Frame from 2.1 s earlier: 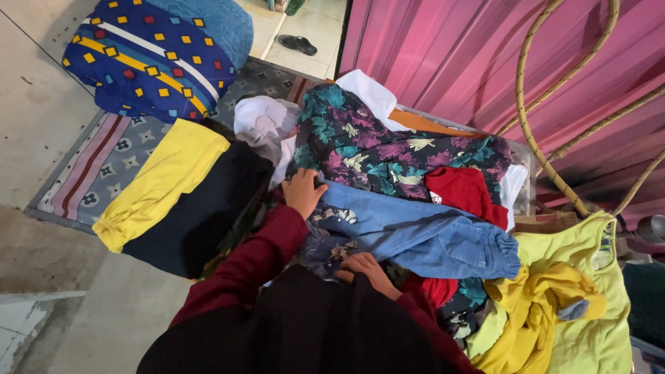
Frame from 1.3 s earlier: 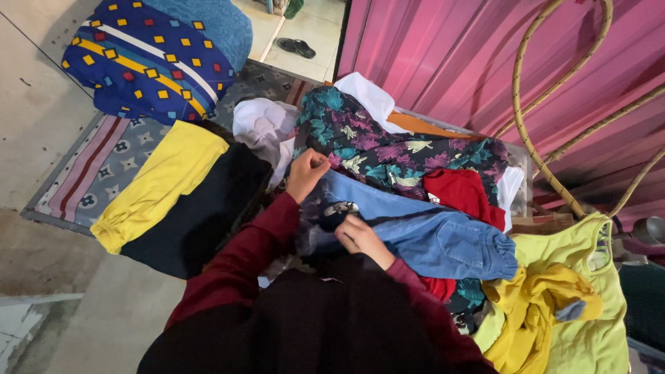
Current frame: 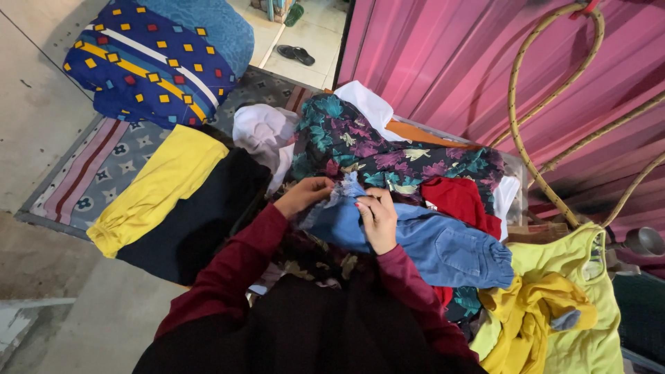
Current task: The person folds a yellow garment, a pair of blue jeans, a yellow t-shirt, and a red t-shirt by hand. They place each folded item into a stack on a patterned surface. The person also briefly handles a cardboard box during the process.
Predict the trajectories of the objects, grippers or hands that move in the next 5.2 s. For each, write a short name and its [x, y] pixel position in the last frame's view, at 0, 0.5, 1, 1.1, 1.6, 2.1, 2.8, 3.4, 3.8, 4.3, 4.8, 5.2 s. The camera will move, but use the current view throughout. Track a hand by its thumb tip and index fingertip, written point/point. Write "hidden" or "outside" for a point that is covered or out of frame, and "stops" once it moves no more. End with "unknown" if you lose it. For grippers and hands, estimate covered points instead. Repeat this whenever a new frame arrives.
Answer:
blue jeans: [416, 237] [417, 240] [414, 240] [415, 238] [380, 225] [393, 222] [379, 214] [388, 213] [397, 183] [374, 133] [352, 188] [393, 193]
left hand: [332, 192]/[334, 192] [331, 201]/[334, 196] [348, 209]/[347, 196] [345, 206]/[343, 196] [328, 175]/[329, 174] [333, 155]/[332, 152] [310, 152]/[310, 151] [302, 160]/[302, 155] [285, 143]/[280, 133] [266, 137]/[265, 119] [276, 180]/[276, 170] [395, 194]/[398, 190]
right hand: [359, 204]/[360, 200] [355, 210]/[357, 206] [353, 206]/[355, 203] [352, 205]/[355, 201] [462, 237]/[470, 232] [491, 249]/[499, 244] [478, 227]/[482, 225] [472, 235]/[469, 225] [492, 203]/[490, 193] [479, 184]/[487, 175] [353, 212]/[359, 185] [340, 235]/[340, 216]

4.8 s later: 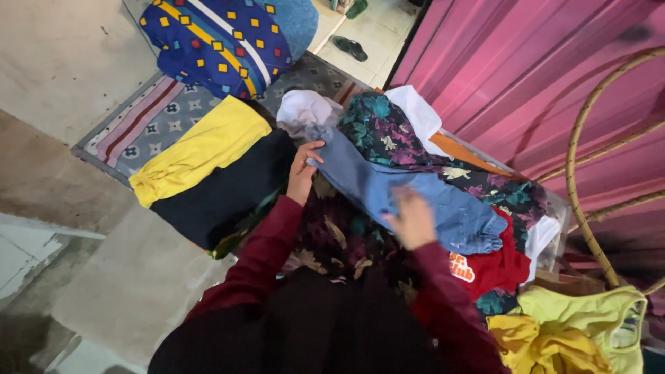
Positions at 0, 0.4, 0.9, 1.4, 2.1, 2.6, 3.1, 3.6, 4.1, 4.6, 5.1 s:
blue jeans: [390, 193] [431, 207] [441, 202] [432, 196] [244, 153] [230, 153] [227, 157] [222, 157] [226, 157] stops
left hand: [316, 168]/[318, 159] [432, 208]/[436, 205] [405, 186]/[405, 161] [394, 175]/[389, 160] [186, 177]/[163, 165] [163, 173]/[141, 160] [161, 176]/[134, 166] [166, 167]/[152, 161] [160, 169]/[138, 164] [150, 170]/[132, 165] [149, 177]/[134, 176]
right hand: [385, 217]/[396, 191] [366, 236]/[369, 218] [464, 252]/[461, 243] [465, 208]/[455, 206] [297, 137]/[295, 129] [287, 139]/[286, 131] [283, 139]/[292, 161] [247, 130]/[254, 126] [256, 138]/[263, 133] [269, 99]/[282, 93] [272, 103]/[284, 104]

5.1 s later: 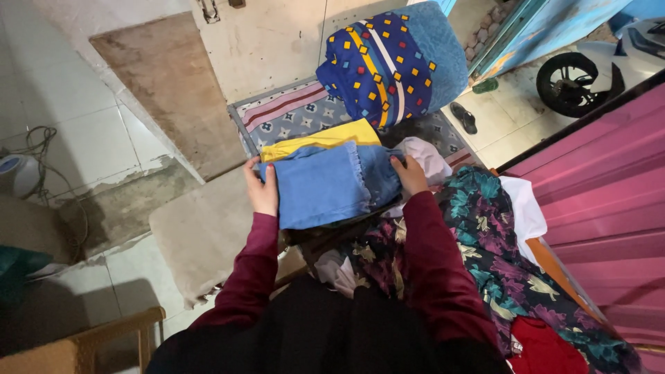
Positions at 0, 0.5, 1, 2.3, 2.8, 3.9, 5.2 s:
left hand: [268, 167]/[258, 160] [262, 168]/[268, 161] [273, 168]/[269, 159] [289, 219]/[296, 207] [272, 168]/[264, 156] [316, 205]/[303, 173] [318, 213]/[320, 188]
right hand: [391, 158]/[399, 163] [363, 170]/[376, 173] [361, 165]/[366, 166] [357, 164]/[364, 152] [351, 160]/[356, 152] [364, 171]/[368, 160] [360, 173]/[367, 150]

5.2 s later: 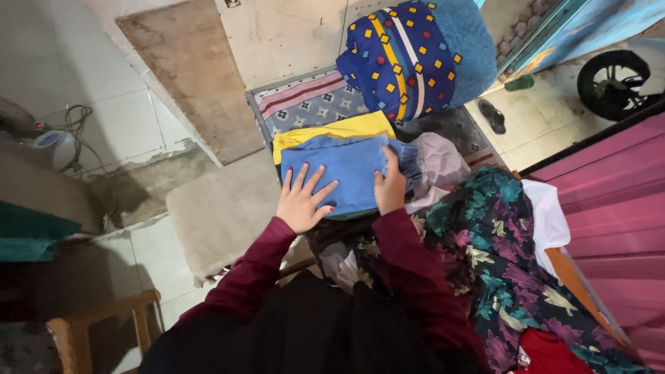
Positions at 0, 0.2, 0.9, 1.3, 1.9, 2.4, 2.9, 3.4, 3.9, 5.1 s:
left hand: [331, 207]/[335, 182] [320, 188]/[321, 166] [276, 162]/[273, 155] [272, 152]/[272, 140] [291, 146]/[283, 143] [293, 147]/[282, 137] [320, 180]/[319, 154] [292, 165]/[274, 154] [289, 164]/[281, 149] [306, 222]/[312, 207]
right hand: [377, 169]/[385, 146] [380, 172]/[379, 150] [406, 167]/[410, 162] [377, 169]/[394, 171] [385, 156]/[393, 156] [380, 160]/[389, 144] [348, 167]/[359, 146] [415, 189]/[418, 185] [408, 193]/[416, 189] [383, 189]/[398, 184]

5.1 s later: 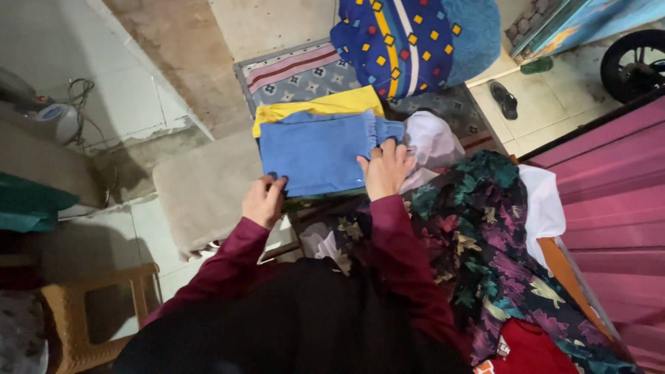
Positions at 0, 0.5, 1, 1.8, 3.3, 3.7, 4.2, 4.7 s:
red t-shirt with logo: [530, 350] [530, 350] [530, 350] [530, 350] outside [476, 370] outside outside
left hand: [279, 193]/[283, 178] [279, 191]/[290, 179] [274, 165]/[266, 151] [291, 141]/[285, 121] [476, 346]/[473, 347] [497, 342]/[512, 343] outside outside
right hand: [358, 160]/[373, 155] [355, 157]/[368, 144] [344, 143]/[352, 122] [341, 141]/[345, 119] outside outside outside unknown

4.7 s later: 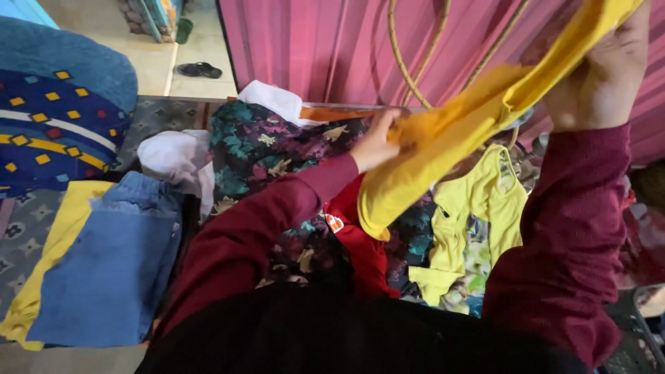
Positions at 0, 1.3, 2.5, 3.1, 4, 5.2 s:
yellow t-shirt with animal face: [457, 130] [316, 175] [344, 161] [360, 177] [361, 139] [234, 214]
left hand: [415, 149]/[412, 120] [301, 250]/[313, 235] [313, 75]/[315, 68] [353, 113]/[356, 112] [271, 95]/[271, 87] [200, 316]/[188, 299]
right hand: [565, 39]/[562, 28] [386, 221]/[386, 212] [372, 213]/[370, 206] [403, 219]/[402, 223] [421, 150]/[429, 150] [316, 162]/[316, 154]

